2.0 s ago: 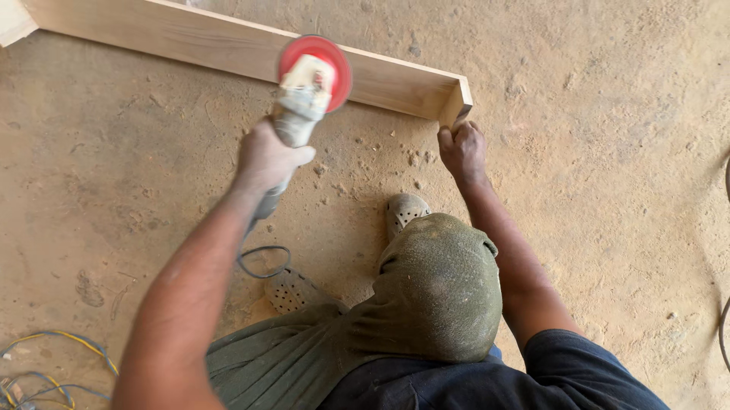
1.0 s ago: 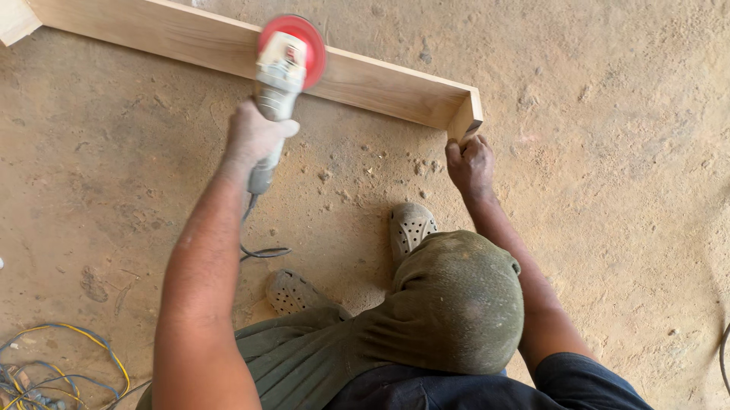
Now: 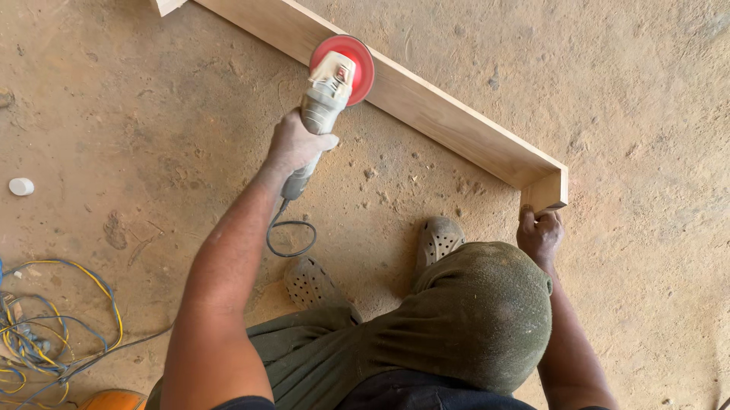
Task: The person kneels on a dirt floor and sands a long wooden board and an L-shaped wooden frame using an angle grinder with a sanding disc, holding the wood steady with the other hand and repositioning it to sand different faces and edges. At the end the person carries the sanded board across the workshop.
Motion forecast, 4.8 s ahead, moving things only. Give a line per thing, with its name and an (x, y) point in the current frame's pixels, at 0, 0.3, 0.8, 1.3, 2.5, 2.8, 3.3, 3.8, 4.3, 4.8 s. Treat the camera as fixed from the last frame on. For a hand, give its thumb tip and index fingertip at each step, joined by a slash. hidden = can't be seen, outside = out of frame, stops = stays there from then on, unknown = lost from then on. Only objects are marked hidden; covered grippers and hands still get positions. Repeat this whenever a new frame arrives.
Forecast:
angle grinder with red sanding disc: (321, 110) (328, 101) (251, 55) (247, 51) (197, 159) (199, 160) (198, 152) (198, 161) (214, 169) (295, 167)
long wooden board with short end pieces: (382, 85) (387, 89) (383, 88) (386, 87) (354, 80) (360, 73) (372, 94) (380, 107) (358, 118) (364, 117)
left hand: (334, 143)/(315, 119) (340, 129)/(322, 105) (276, 82)/(259, 69) (271, 77)/(255, 65) (229, 178)/(214, 163) (233, 180)/(216, 165) (230, 166)/(213, 151) (233, 177)/(212, 159) (246, 193)/(224, 175) (305, 201)/(287, 177)
right hand: (528, 206)/(527, 219) (529, 209)/(527, 220) (535, 214)/(536, 224) (538, 210)/(538, 221) (483, 166)/(506, 131) (469, 139)/(460, 112) (463, 156)/(473, 114) (470, 137)/(488, 120) (444, 141)/(454, 131) (469, 145)/(483, 134)

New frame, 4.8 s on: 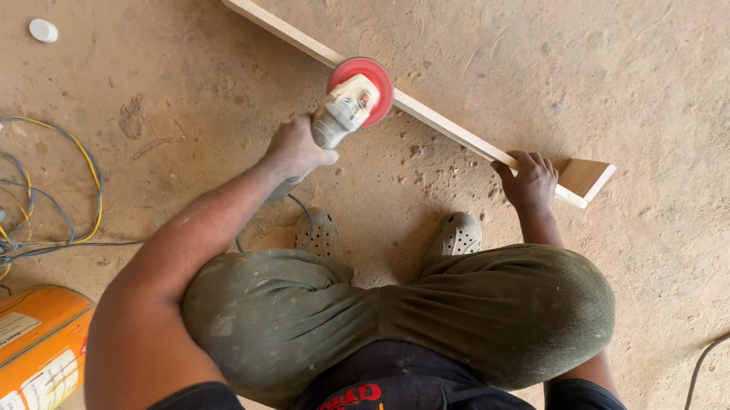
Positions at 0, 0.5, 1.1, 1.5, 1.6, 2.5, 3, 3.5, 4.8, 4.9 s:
angle grinder with red sanding disc: (332, 125) (349, 120) (289, 101) (228, 64) (213, 59) (252, 103) (331, 132) (214, 81) (433, 141) (436, 142)
long wooden board with short end pieces: (405, 105) (405, 101) (403, 102) (405, 103) (401, 102) (384, 110) (390, 113) (391, 107) (330, 81) (331, 81)
left hand: (331, 161)/(319, 133) (348, 154)/(334, 124) (304, 131)/(288, 106) (254, 92)/(237, 76) (239, 78)/(221, 63) (266, 136)/(256, 117) (326, 169)/(316, 140) (241, 108)/(228, 95) (417, 174)/(410, 146) (419, 173)/(412, 148)
right hand: (494, 164)/(509, 158) (498, 166)/(511, 158) (500, 171)/(512, 163) (504, 173)/(516, 164) (505, 174)/(515, 166) (484, 178)/(495, 164) (485, 178)/(496, 163) (479, 169)/(489, 158) (463, 189)/(498, 163) (459, 189)/(498, 162)

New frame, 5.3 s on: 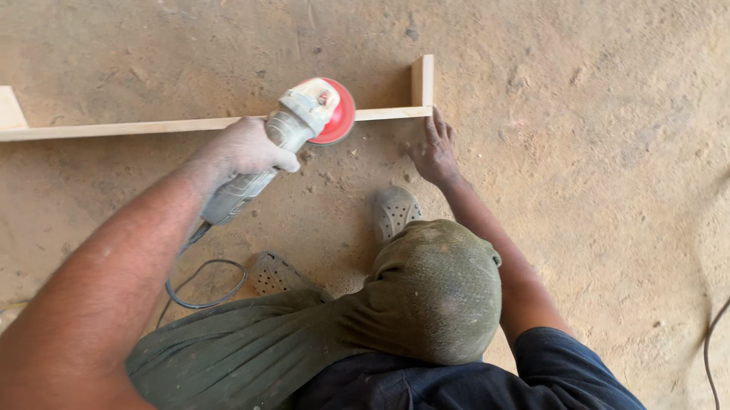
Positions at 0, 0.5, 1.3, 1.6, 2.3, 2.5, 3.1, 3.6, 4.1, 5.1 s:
angle grinder with red sanding disc: (283, 134) (163, 160) (199, 167) (196, 177) (273, 146) (309, 138) (303, 134) (162, 133) (105, 156) (252, 145)
long wooden board with short end pieces: (217, 124) (222, 120) (220, 117) (224, 125) (200, 101) (198, 98) (190, 93) (223, 92) (242, 66) (316, 103)
left hand: (291, 171)/(284, 153) (190, 185)/(177, 177) (225, 195)/(212, 180) (223, 203)/(208, 187) (292, 185)/(273, 152) (324, 178)/(307, 140) (314, 177)/(296, 139) (193, 157)/(177, 143) (142, 165)/(129, 158) (269, 180)/(248, 157)
right hand: (405, 147)/(431, 104) (422, 128)/(452, 84) (417, 48)/(415, 26) (418, 34)/(414, 59) (439, 30)/(424, 62) (438, 35)/(414, 66) (447, 46)/(423, 71) (454, 62)/(428, 80) (472, 59)/(457, 74) (466, 177)/(476, 109)

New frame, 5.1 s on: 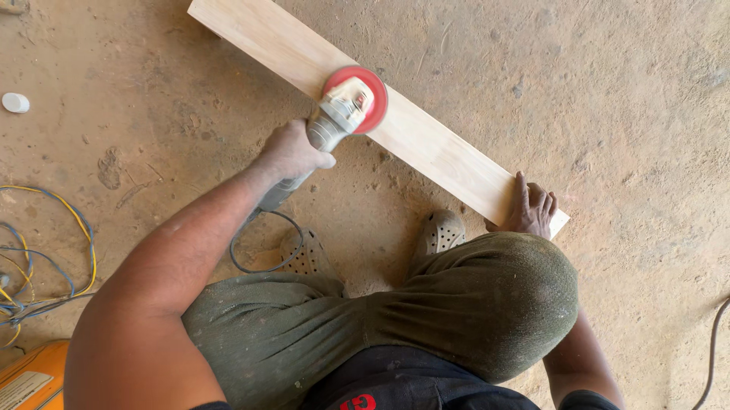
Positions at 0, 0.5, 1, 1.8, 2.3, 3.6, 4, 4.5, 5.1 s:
angle grinder with red sanding disc: (326, 129) (305, 101) (204, 35) (281, 123) (201, 53) (220, 94) (326, 128) (225, 84) (332, 124)
left hand: (329, 165)/(315, 138) (315, 133)/(299, 113) (229, 57)/(208, 47) (287, 155)/(272, 131) (228, 78)/(207, 65) (242, 124)/(226, 113) (322, 166)/(312, 140) (246, 115)/(229, 98) (328, 160)/(317, 139)

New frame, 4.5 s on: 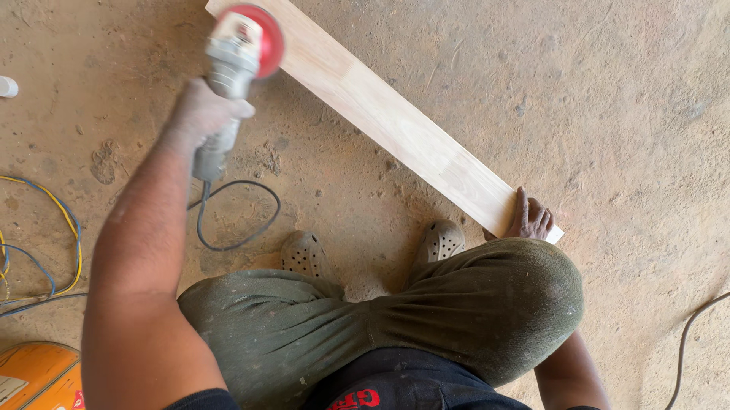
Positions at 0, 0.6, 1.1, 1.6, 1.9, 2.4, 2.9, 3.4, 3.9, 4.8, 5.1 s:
angle grinder with red sanding disc: (230, 82) (337, 129) (263, 58) (263, 97) (314, 130) (193, 60) (168, 88) (165, 84) (186, 91) (289, 84) (341, 82)
long wooden board with short end pieces: (386, 115) (390, 115) (385, 117) (387, 117) (390, 113) (383, 112) (405, 82) (415, 116) (452, 146) (546, 132) (573, 141)
left hand: (250, 115)/(233, 97) (332, 164)/(320, 143) (280, 90)/(263, 73) (276, 134)/(262, 113) (313, 167)/(301, 141) (220, 88)/(199, 74) (197, 96)/(185, 90) (197, 94)/(182, 87) (214, 104)/(200, 95) (300, 118)/(300, 105) (341, 131)/(353, 112)
right hand: (484, 230)/(525, 189) (486, 230)/(527, 189) (487, 234)/(525, 190) (487, 235)/(526, 191) (488, 234)/(528, 190) (491, 235)/(528, 189) (515, 221)/(538, 162) (515, 236)/(539, 188) (539, 247)/(573, 196) (557, 222)/(625, 174) (562, 236)/(639, 196)

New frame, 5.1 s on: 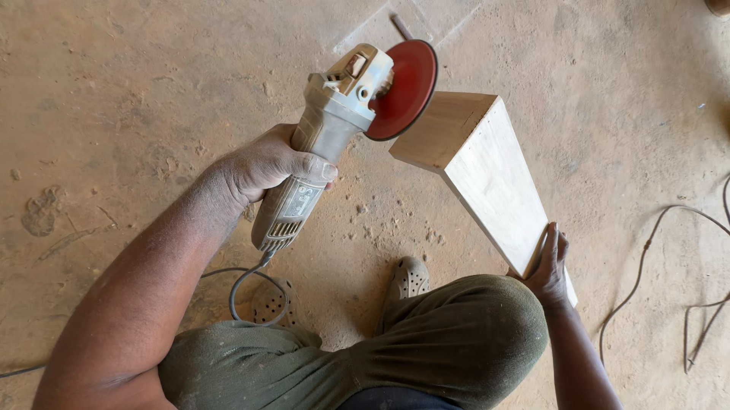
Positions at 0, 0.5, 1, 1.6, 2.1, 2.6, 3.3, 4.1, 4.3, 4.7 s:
angle grinder with red sanding disc: (327, 134) (331, 157) (333, 157) (306, 159) (216, 127) (195, 110) (182, 126) (193, 148) (197, 155) (180, 150)
long wooden board with short end pieces: (498, 188) (487, 197) (481, 197) (490, 195) (447, 191) (435, 197) (449, 205) stops
left hand: (330, 174)/(334, 160) (326, 192)/(335, 182) (329, 191)/(337, 184) (311, 178)/(315, 176) (237, 148)/(235, 143) (220, 145)/(212, 128) (189, 102)/(183, 93) unknown
right hand: (502, 267)/(553, 227) (504, 275)/(542, 228) (494, 275)/(536, 227) (500, 273)/(545, 230) (450, 225)/(468, 178) (388, 196)/(405, 147) (146, 168)/(185, 98) unknown

